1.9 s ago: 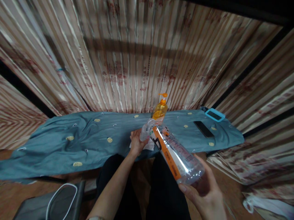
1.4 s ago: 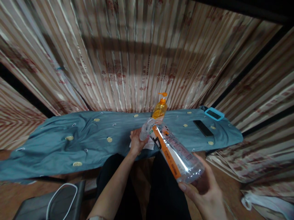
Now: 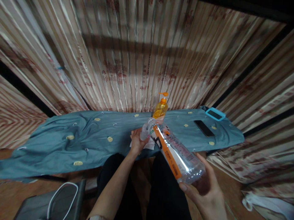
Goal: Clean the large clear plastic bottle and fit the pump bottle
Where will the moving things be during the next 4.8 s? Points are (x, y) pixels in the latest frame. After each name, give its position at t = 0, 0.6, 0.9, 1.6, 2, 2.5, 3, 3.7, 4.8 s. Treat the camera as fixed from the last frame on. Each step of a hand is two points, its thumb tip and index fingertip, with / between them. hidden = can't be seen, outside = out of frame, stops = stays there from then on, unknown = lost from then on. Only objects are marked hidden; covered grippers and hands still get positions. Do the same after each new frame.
left hand: (147, 138)/(144, 130) (147, 138)/(144, 129) (147, 138)/(144, 129) (147, 138)/(144, 129) (147, 138)/(144, 129) (146, 137)/(143, 129) (146, 138)/(143, 128) (147, 138)/(144, 130) (147, 137)/(143, 138)

